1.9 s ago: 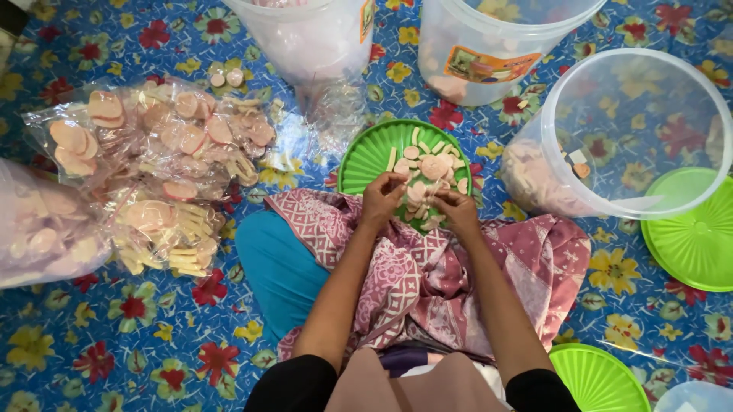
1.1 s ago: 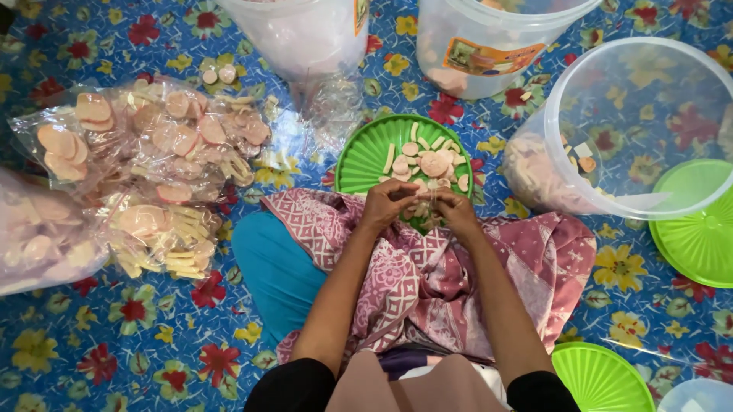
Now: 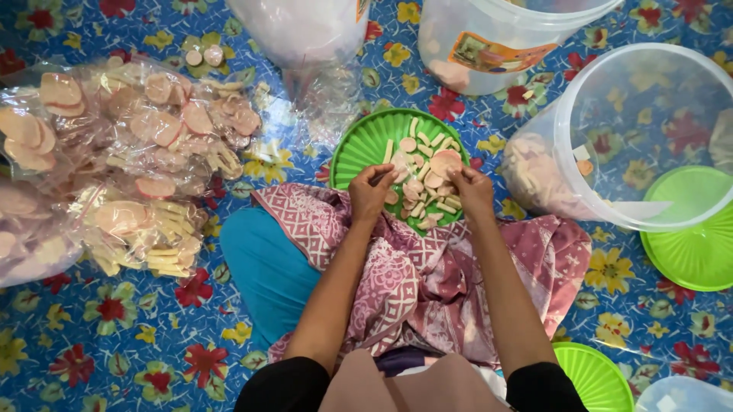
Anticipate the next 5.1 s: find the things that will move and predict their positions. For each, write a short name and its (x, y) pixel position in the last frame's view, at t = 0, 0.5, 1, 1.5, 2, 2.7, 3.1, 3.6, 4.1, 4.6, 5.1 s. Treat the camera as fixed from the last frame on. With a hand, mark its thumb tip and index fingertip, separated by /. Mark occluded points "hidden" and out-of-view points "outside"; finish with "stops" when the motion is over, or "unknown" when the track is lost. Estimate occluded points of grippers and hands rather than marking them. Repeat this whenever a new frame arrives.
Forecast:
small clear plastic bag: (402, 169) (403, 173) (417, 190) (420, 192) (422, 193) (420, 202) (418, 207) (414, 200) (421, 201) (426, 212) (426, 211)
stack of large pink slices: (446, 164) (450, 176) (442, 185) (441, 184) (439, 185) (421, 200) (417, 205) (414, 198) (421, 199) (426, 214) (426, 215)
left hand: (398, 173)/(392, 164) (398, 176)/(392, 167) (413, 190)/(411, 179) (415, 187)/(414, 178) (418, 188)/(415, 180) (420, 204)/(420, 181) (421, 196)/(417, 187) (414, 186)/(411, 179) (421, 197)/(421, 175) (421, 210)/(423, 199) (421, 216)/(419, 202)
right hand: (451, 170)/(453, 164) (457, 181)/(455, 178) (450, 190)/(450, 186) (449, 190)/(451, 183) (445, 191)/(448, 182) (432, 199)/(432, 188) (427, 201)/(429, 193) (419, 210)/(430, 189) (434, 193)/(444, 178) (434, 194)/(440, 180) (432, 197)/(439, 183)

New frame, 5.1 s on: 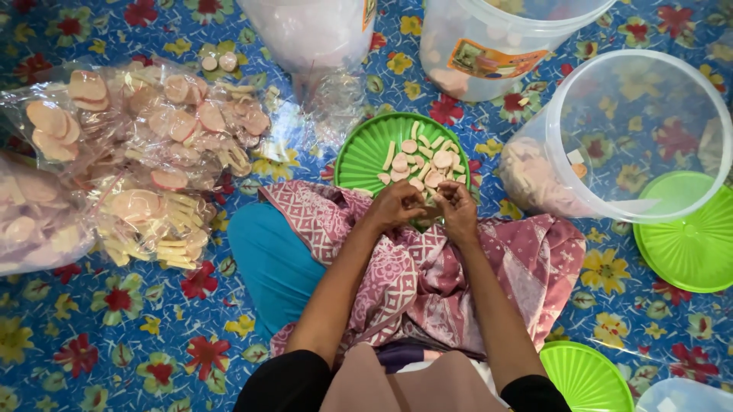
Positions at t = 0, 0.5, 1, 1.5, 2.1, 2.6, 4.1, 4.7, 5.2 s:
small clear plastic bag: (428, 208) (424, 210) (420, 210) (421, 211) (349, 126) (192, 110) stops
stack of large pink slices: (428, 212) (424, 212) (420, 213) (421, 213) (352, 127) (192, 110) stops
left hand: (423, 214)/(421, 200) (420, 206)/(419, 199) (419, 197)/(421, 185) (419, 197)/(415, 198) (343, 141)/(337, 126) (304, 157)/(299, 152) (350, 121)/(335, 101) (347, 102)/(337, 95) (345, 94)/(336, 88)
right hand: (434, 195)/(441, 181) (431, 197)/(440, 180) (425, 198)/(428, 192) (426, 198)/(431, 195) (439, 192)/(442, 182) (437, 194)/(437, 184) (430, 193)/(430, 186) stops

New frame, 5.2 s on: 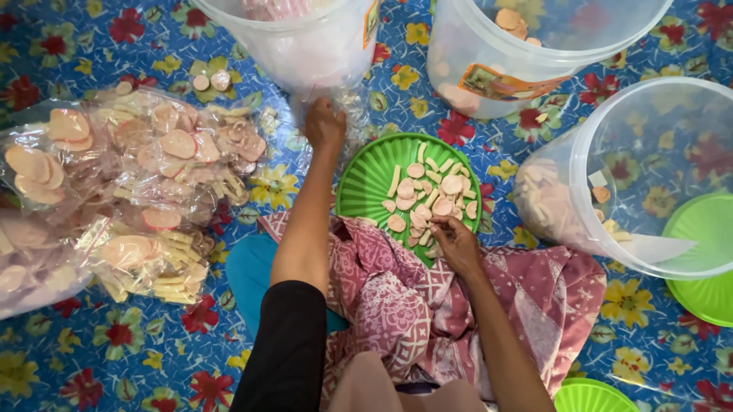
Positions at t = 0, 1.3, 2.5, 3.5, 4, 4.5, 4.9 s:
small clear plastic bag: (324, 105) (424, 210) (418, 215) (419, 228) (422, 230) (419, 220) (425, 211)
left hand: (341, 113)/(332, 106) (399, 201)/(396, 204) (377, 200)/(373, 198) (413, 216)/(395, 197) (408, 213)/(404, 208) (403, 205)/(394, 199) (415, 228)/(401, 192)
right hand: (433, 227)/(432, 218) (443, 221)/(438, 211) (438, 227)/(451, 206) (435, 232)/(438, 224) (444, 224)/(445, 222) (435, 230)/(442, 217) (443, 226)/(452, 214)

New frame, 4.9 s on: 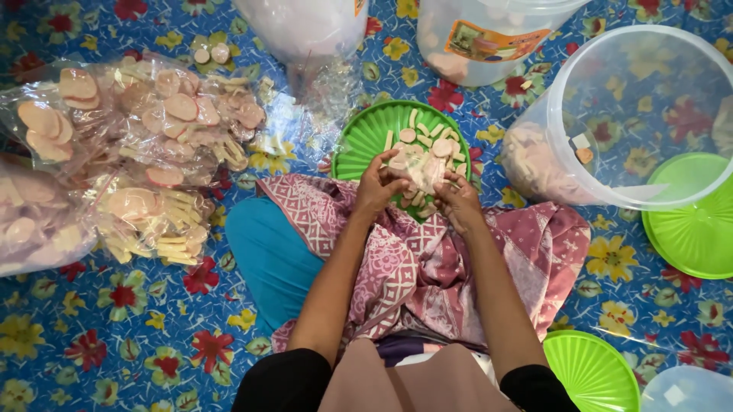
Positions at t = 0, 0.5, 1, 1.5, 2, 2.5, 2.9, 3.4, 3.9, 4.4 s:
small clear plastic bag: (418, 169) (418, 180) (423, 189) (428, 186) (431, 180) (426, 178) (449, 182) (435, 182) (413, 187) (417, 186)
small clear plastic bag: hidden hidden hidden hidden hidden (408, 178) (336, 136) (350, 141) stops
left hand: (409, 182)/(395, 149) (411, 182)/(403, 164) (428, 197)/(424, 173) (426, 191)/(418, 183) (426, 193)/(422, 189) (402, 167)/(398, 165) (353, 152)/(348, 148) (385, 159)/(368, 143) (400, 169)/(398, 165) (403, 170)/(399, 167)
right hand: (436, 186)/(444, 176) (415, 200)/(425, 181) (444, 178)/(433, 175) (445, 179)/(426, 184) (447, 176)/(440, 186) (448, 175)/(445, 185) (465, 173)/(458, 174) (446, 179)/(445, 182) (420, 189)/(427, 178) (431, 185)/(430, 180)

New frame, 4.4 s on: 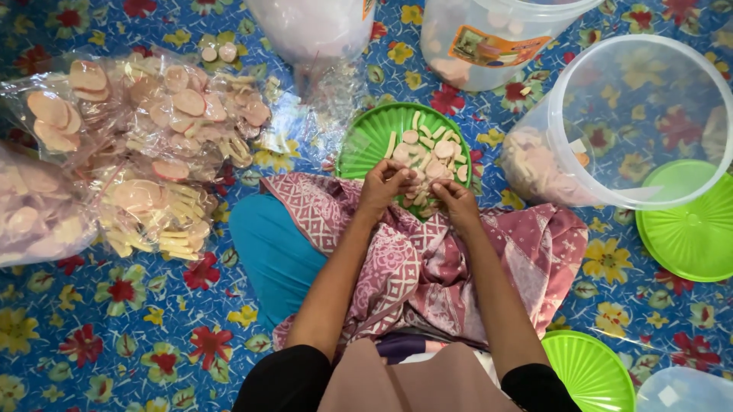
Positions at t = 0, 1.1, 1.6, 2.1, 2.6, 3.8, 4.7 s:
small round pink slice: hidden hidden hidden hidden hidden (435, 173) (420, 190)
left hand: (409, 170)/(405, 167) (418, 180)/(416, 179) (421, 186)/(418, 183) (411, 176)/(411, 167) (425, 197)/(424, 172) (413, 177)/(408, 165) (418, 190)/(416, 177)
right hand: (435, 186)/(434, 182) (429, 185)/(430, 185) (433, 191)/(423, 188) (429, 191)/(435, 179) (422, 196)/(420, 191) (439, 176)/(446, 171) (425, 187)/(430, 180)

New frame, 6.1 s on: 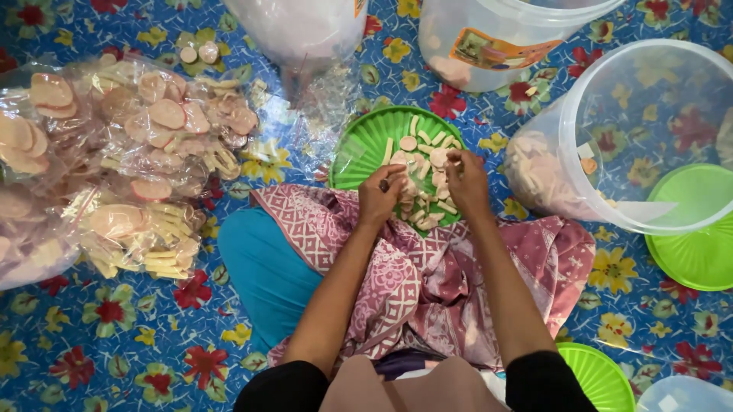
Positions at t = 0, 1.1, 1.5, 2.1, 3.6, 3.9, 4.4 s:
small clear plastic bag: (410, 189) (414, 200) (411, 196) (417, 205) (420, 212) (418, 211) (412, 205)
small round pink slice: (441, 158) (434, 188) (434, 189) (425, 196) hidden hidden hidden
small round pink slice: hidden hidden hidden hidden (442, 184) (442, 184) (424, 195)
left hand: (407, 180)/(406, 167) (411, 188)/(410, 175) (404, 184)/(403, 171) (412, 185)/(409, 171) (426, 206)/(423, 183) (417, 196)/(416, 188) (413, 188)/(411, 180)
right hand: (449, 164)/(448, 155) (444, 192)/(447, 184) (443, 191)/(446, 183) (431, 193)/(435, 181) (427, 202)/(424, 196) (428, 198)/(427, 181) (423, 206)/(428, 188)

